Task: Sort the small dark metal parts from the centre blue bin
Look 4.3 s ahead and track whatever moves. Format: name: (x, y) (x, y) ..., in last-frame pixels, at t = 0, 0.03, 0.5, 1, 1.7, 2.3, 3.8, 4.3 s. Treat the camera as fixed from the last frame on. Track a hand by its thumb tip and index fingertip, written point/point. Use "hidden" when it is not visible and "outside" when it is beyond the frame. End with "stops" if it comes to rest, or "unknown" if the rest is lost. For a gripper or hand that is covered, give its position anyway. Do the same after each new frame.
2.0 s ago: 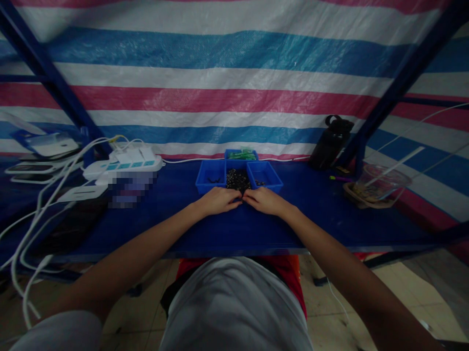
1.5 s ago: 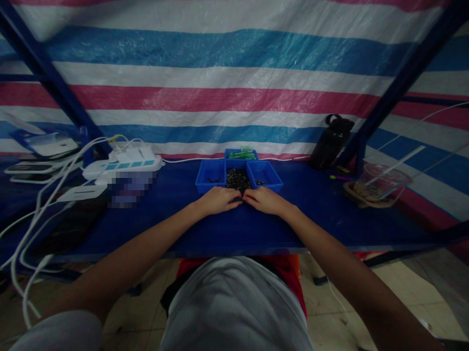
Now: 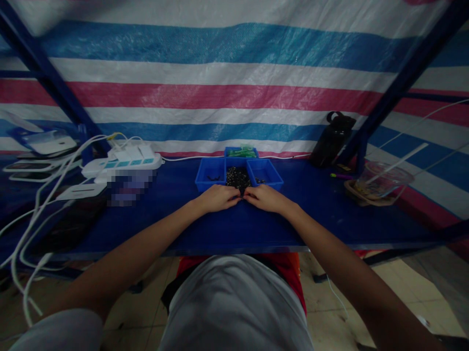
left hand: (239, 200)/(238, 200) (239, 200)/(238, 200) (239, 200)/(237, 200) (238, 200)/(237, 200) (235, 205)/(234, 207) (235, 214)/(235, 216) (239, 213)/(238, 218) (241, 209)/(239, 212)
right hand: (246, 199)/(246, 200) (246, 199)/(246, 200) (246, 199)/(244, 197) (243, 201)/(245, 200) (249, 205)/(245, 205) (245, 210)/(243, 210) (246, 214)/(247, 217) (245, 210)/(248, 215)

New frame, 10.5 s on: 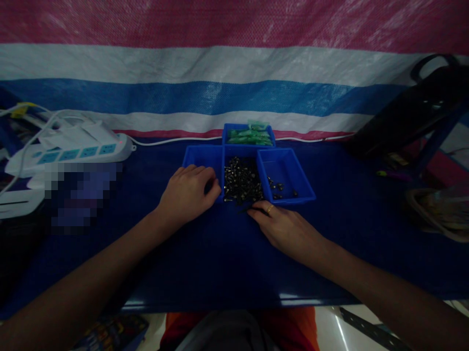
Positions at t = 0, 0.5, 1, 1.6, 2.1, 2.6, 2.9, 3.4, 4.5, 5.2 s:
small dark metal nut: hidden hidden hidden hidden hidden hidden (254, 166) (288, 172) stops
small dark metal bolt: (248, 211) (245, 212) (246, 213) (245, 213) (246, 213) (247, 214) hidden hidden (248, 221) (248, 218)
left hand: (217, 183)/(212, 185) (197, 162)/(202, 160) (208, 180)/(215, 179) (208, 183)/(211, 184) (204, 179)/(211, 179) (213, 178)/(212, 181) (251, 167)/(251, 165) (263, 206)/(260, 205) (242, 231)/(238, 229) (242, 224)/(237, 221)
right hand: (262, 221)/(247, 213) (260, 223)/(246, 216) (256, 224)/(246, 217) (254, 226)/(244, 219) (253, 225)/(244, 218) (254, 226)/(245, 220) (253, 226)/(246, 225) (251, 221)/(245, 217) (254, 228)/(253, 227) (255, 226)/(251, 223)

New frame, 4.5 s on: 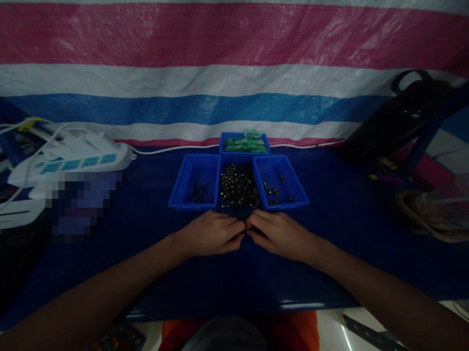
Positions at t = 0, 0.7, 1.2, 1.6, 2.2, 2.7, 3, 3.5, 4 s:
small dark metal bolt: (245, 227) (246, 223) (244, 221) (245, 224) (246, 212) (243, 210) (248, 209) (243, 208) (243, 206)
left hand: (240, 237)/(236, 235) (240, 230)/(235, 227) (235, 228)/(234, 228) (240, 236)/(236, 237) (242, 227)/(240, 224) (239, 217)/(238, 215) (242, 216)/(239, 213) (240, 214)/(236, 213) (238, 214)/(237, 211)
right hand: (251, 234)/(251, 233) (253, 232)/(249, 229) (251, 231)/(249, 228) (252, 231)/(247, 227) (248, 219)/(245, 215) (247, 216)/(246, 214) (250, 215)/(250, 216) (248, 212)/(247, 210) (247, 211)/(247, 211)

